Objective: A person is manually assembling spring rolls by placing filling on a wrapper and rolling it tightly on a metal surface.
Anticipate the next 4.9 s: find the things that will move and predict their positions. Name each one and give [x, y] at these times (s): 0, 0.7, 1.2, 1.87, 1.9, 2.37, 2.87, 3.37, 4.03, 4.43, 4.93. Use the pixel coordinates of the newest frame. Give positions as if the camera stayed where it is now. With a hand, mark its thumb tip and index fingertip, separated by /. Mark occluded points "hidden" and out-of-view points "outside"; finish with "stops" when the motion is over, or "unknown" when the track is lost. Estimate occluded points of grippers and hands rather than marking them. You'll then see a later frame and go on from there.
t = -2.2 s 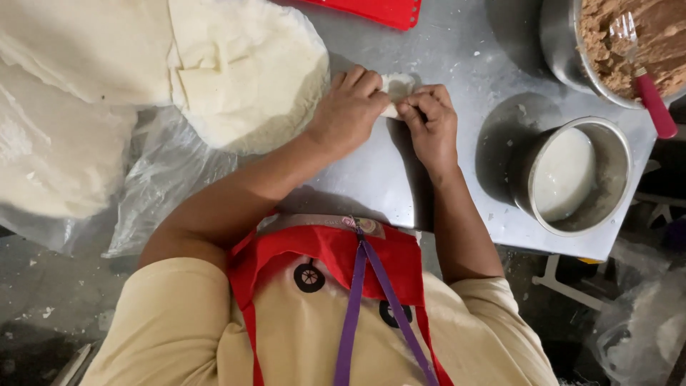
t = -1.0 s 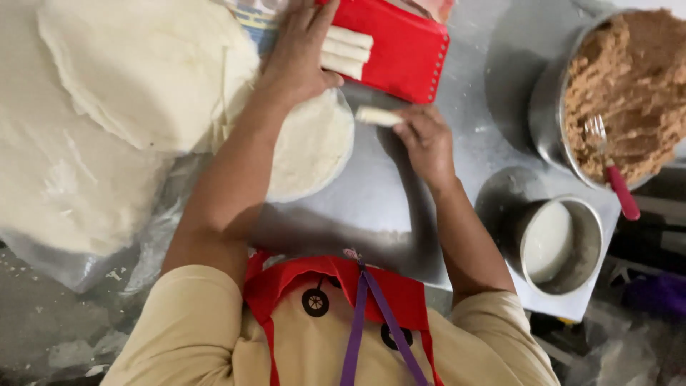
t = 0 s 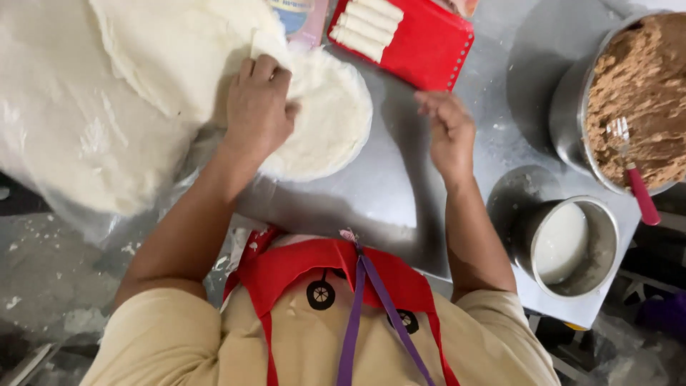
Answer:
spring roll wrapper / spring roll: hidden [421, 157] [437, 165] [438, 163] [438, 163] [438, 163] [436, 160] [433, 160] [432, 149] [428, 157] [431, 155]
red-handled fork: [633, 172] [633, 172] [633, 172] [625, 152] [624, 151] [512, 190] [459, 205] [454, 197] [628, 173] stops
dollop of brown filling: hidden hidden hidden hidden hidden [481, 159] [426, 186] [420, 185] hidden hidden hidden
left hand: [293, 104]/[283, 80] [405, 138]/[412, 130] [404, 203]/[416, 178] [404, 201]/[402, 201] [404, 201]/[402, 201] [406, 200]/[405, 203] [405, 201]/[401, 204] [401, 202]/[397, 204] [427, 184]/[428, 181] [425, 204]/[429, 199] [424, 189]/[428, 193]
right hand: [434, 105]/[418, 99] [462, 141]/[465, 147] [577, 196]/[585, 204] [630, 161]/[631, 161] [629, 159]/[629, 161] [528, 214]/[521, 195] [476, 223]/[465, 208] [472, 213]/[465, 209] [489, 197]/[502, 171] [429, 198]/[438, 194] [437, 199]/[441, 195]

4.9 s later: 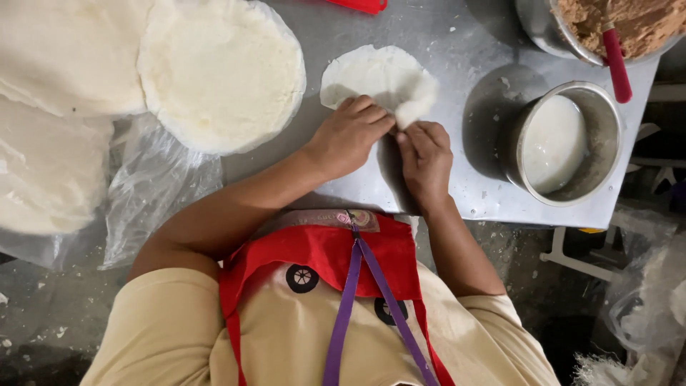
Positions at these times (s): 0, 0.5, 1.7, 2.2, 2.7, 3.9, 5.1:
spring roll wrapper / spring roll: [381, 86] [387, 89] [371, 111] [385, 100] [390, 94] [390, 89] [366, 52]
left hand: [378, 125]/[385, 128] [369, 116]/[375, 116] [364, 141]/[380, 130] [374, 119]/[376, 118] [385, 99]/[383, 98] [377, 64]/[374, 72] [298, 10]/outside
right hand: [400, 134]/[403, 128] [391, 136]/[395, 118] [370, 102]/[371, 68] [383, 134]/[390, 120] [391, 105]/[396, 101] [408, 73]/[406, 80] [386, 62]/[385, 52]

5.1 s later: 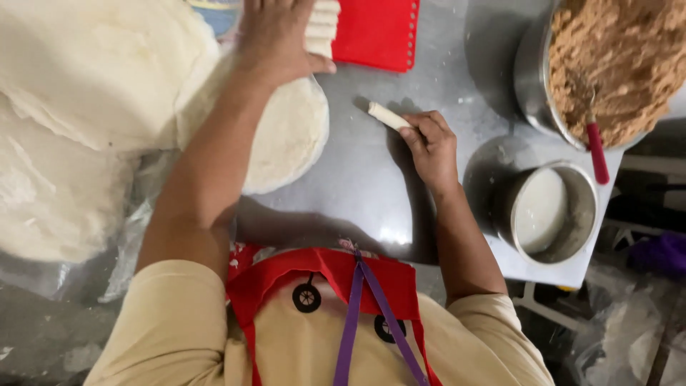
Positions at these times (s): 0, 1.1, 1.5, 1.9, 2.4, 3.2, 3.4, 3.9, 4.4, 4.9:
spring roll wrapper / spring roll: [390, 118] outside outside outside hidden hidden hidden hidden hidden hidden
stack of small round wrappers: [268, 123] [268, 123] [243, 115] [385, 175] [408, 161] [396, 157] [401, 155] [395, 149] [386, 150] [378, 161]
right hand: [404, 126]/[404, 118] [369, 43]/[351, 17] [345, 160]/[338, 138] [404, 133]/[403, 129] [406, 140]/[408, 134] [389, 173]/[393, 168] [366, 168]/[374, 155] [356, 173]/[359, 170] [388, 161]/[390, 154] [407, 148]/[394, 154]

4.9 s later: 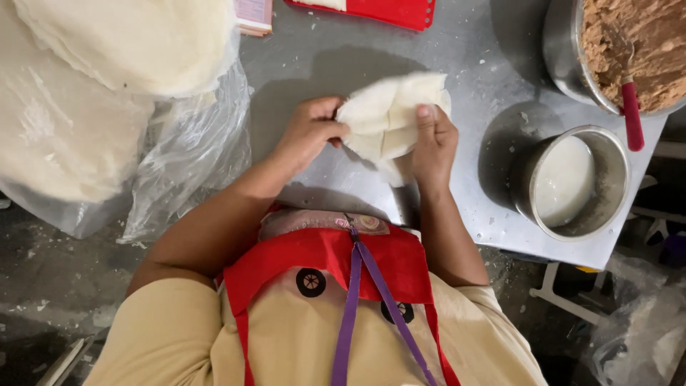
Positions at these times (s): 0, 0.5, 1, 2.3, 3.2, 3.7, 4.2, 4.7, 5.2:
stack of small round wrappers: [391, 118] [390, 119] [364, 104] [282, 47] stops
thin round wrapper: hidden hidden hidden [414, 102] [409, 105] [405, 107] [406, 108] [405, 107] [396, 116]
left hand: [355, 126]/[360, 106] [380, 83]/[384, 79] [311, 66]/[322, 60] [370, 123]/[382, 110] [373, 120]/[375, 95] [367, 130]/[362, 88] [367, 134]/[365, 90] [372, 129]/[369, 103] [370, 122]/[349, 66]
right hand: [423, 108]/[410, 116] [406, 106]/[407, 99] [461, 105]/[456, 129] [377, 123]/[387, 108] [383, 128]/[396, 106] [381, 134]/[374, 120] [369, 141]/[377, 133] [375, 136]/[375, 139] [365, 162]/[360, 166]

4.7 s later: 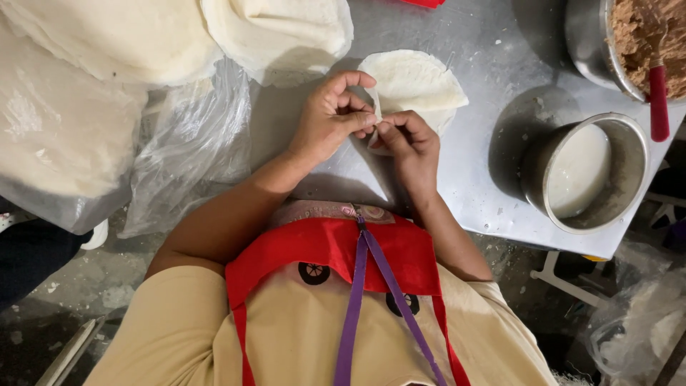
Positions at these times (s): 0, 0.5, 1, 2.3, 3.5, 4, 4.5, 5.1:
thin round wrapper: [414, 92] [403, 102] [387, 133] [402, 112] [403, 108] [409, 107] [406, 118] [398, 117]
left hand: [378, 116]/[374, 88] [375, 109]/[353, 46] [366, 108]/[380, 95] [361, 141]/[367, 113] [362, 132]/[370, 87] [353, 121]/[353, 89] [359, 125]/[367, 116] [385, 96]/[397, 94]
right hand: [380, 125]/[380, 127] [369, 151]/[364, 156] [406, 124]/[423, 90] [369, 153]/[377, 141] [391, 135]/[386, 138] [439, 122]/[429, 128] [415, 116]/[413, 113] [408, 121]/[410, 92]

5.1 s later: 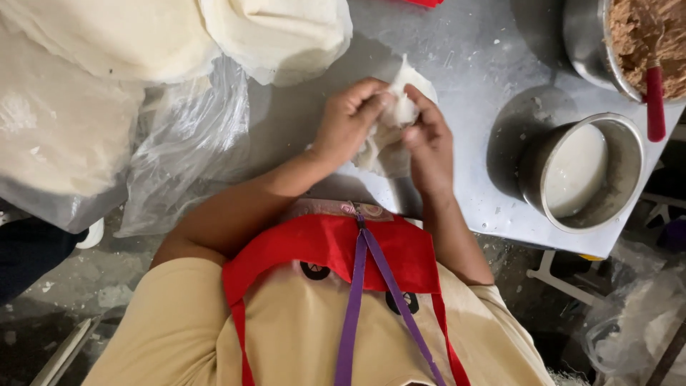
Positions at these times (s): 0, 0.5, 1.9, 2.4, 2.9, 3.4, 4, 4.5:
thin round wrapper: [397, 118] [422, 104] [399, 108] [395, 114] [423, 98] [429, 122] [460, 60] [417, 95]
thin round wrapper: hidden [361, 105] [303, 109] [330, 123] [313, 75] [201, 45] stops
left hand: [384, 97]/[395, 95] [337, 77]/[345, 80] [367, 64]/[374, 61] [384, 82]/[380, 79] [288, 34]/[285, 39] [283, 59]/[247, 1] [405, 56]/[410, 57] [371, 143]/[365, 143]
right hand: [407, 122]/[408, 93] [465, 100]/[461, 128] [447, 98]/[492, 40] [416, 94]/[414, 86] [463, 93]/[460, 114] [445, 117]/[440, 120] [483, 130]/[480, 123] [440, 175]/[443, 166]

